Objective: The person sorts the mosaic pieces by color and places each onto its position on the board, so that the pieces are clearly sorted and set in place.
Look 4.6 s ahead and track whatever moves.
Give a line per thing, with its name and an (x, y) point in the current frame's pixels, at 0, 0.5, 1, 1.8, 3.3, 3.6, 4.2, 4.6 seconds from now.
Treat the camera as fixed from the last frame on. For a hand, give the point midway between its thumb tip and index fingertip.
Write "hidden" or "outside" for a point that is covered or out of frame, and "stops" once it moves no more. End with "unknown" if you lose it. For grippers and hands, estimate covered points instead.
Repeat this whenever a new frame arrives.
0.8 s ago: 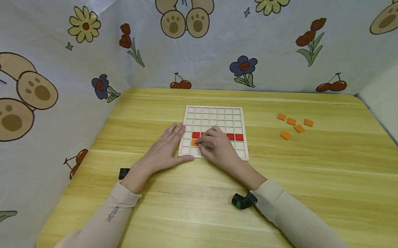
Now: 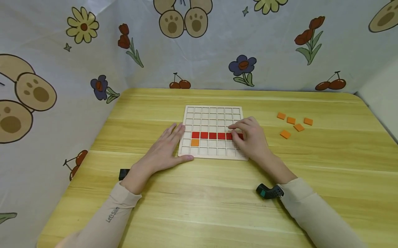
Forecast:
orange square tile: (281, 116) (281, 116) (280, 116) (270, 122) (254, 126) (241, 130) (218, 137) (205, 143)
right hand: (235, 130) (272, 120) (281, 117) (272, 122) (257, 125) (244, 130) (220, 138) (208, 145)

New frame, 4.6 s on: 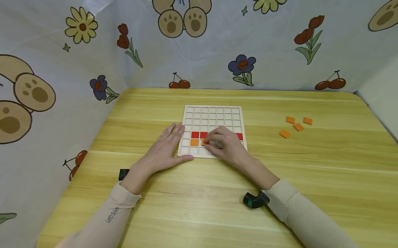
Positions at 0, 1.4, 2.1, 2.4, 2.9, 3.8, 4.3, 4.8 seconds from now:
orange square tile: (285, 134) (285, 134) (285, 134) (284, 134) (275, 133) (264, 133) (246, 133) (226, 136)
right hand: (207, 145) (242, 133) (278, 129) (282, 130) (276, 130) (264, 132) (245, 133) (225, 136)

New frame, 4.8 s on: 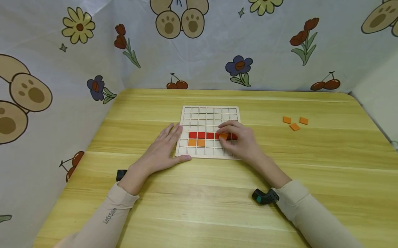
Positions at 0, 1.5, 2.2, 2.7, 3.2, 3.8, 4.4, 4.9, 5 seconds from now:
orange square tile: (223, 136) (210, 143) stops
orange square tile: (287, 120) (287, 120) (287, 120) (287, 120) (284, 119) (275, 119) (250, 125) (230, 136) (226, 139)
right hand: (222, 136) (214, 146) (258, 119) (285, 113) (287, 118) (278, 117) (254, 124) (233, 136) (229, 139)

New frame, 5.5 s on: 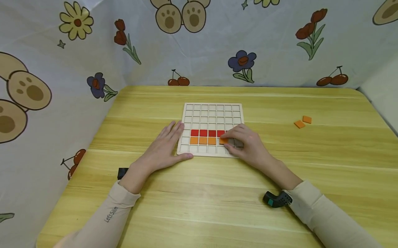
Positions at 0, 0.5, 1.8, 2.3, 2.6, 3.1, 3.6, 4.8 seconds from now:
orange square tile: (300, 124) (300, 124) hidden (299, 123) (297, 123) (295, 123) (285, 123) (253, 134)
right hand: (226, 143) (225, 145) (274, 119) (301, 121) (302, 123) (300, 122) (289, 122) (258, 136)

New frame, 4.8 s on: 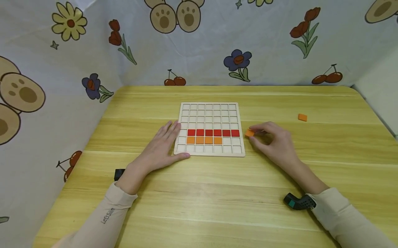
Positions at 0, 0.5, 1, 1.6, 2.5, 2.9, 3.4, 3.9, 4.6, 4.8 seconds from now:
orange square tile: (249, 133) (239, 141) stops
orange square tile: (302, 117) (302, 117) (302, 117) (302, 117) (302, 117) (302, 117) (299, 121) (294, 119) (284, 120) (274, 122)
right hand: (254, 134) (243, 142) (242, 144) (241, 143) (278, 121) (299, 114) (297, 118) (295, 117) (286, 118) (276, 121)

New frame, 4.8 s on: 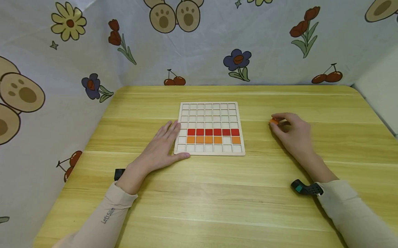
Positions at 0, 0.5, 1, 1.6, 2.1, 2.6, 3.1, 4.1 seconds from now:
orange square tile: (274, 122) (244, 135) (239, 138) (228, 140) stops
right hand: (275, 120) (245, 135) (241, 139) (233, 144) (232, 144) (234, 143) (242, 136) unknown

